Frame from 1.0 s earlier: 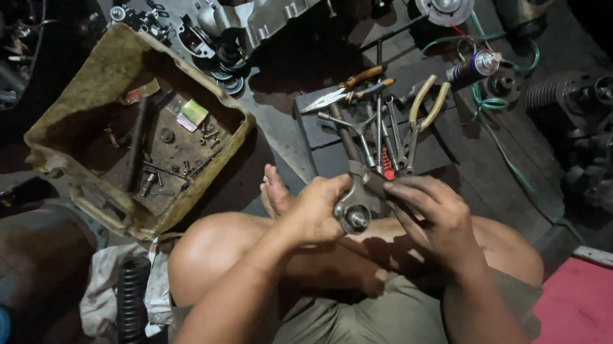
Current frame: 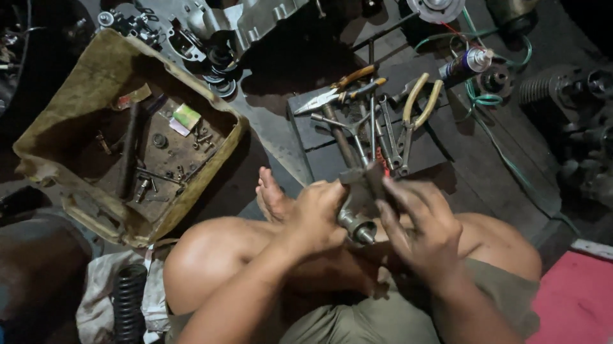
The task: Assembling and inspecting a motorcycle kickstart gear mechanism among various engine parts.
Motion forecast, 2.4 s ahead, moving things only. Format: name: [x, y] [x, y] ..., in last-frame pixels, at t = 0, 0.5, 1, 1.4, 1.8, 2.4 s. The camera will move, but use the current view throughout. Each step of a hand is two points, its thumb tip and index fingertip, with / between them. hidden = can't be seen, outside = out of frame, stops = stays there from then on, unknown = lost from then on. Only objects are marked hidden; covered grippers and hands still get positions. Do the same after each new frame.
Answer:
small brown sandpaper piece: [376, 182] [408, 163] [381, 207] [372, 200] hidden hidden
left hand: [362, 224]/[345, 203] [364, 220]/[339, 211] [366, 225]/[340, 215] [371, 230]/[342, 213] [364, 229]/[345, 207] [357, 219]/[355, 193]
right hand: [382, 202]/[385, 185] [408, 183]/[416, 165] [400, 209]/[390, 198] [393, 207]/[382, 193] [395, 211]/[379, 190] [366, 203]/[374, 175]

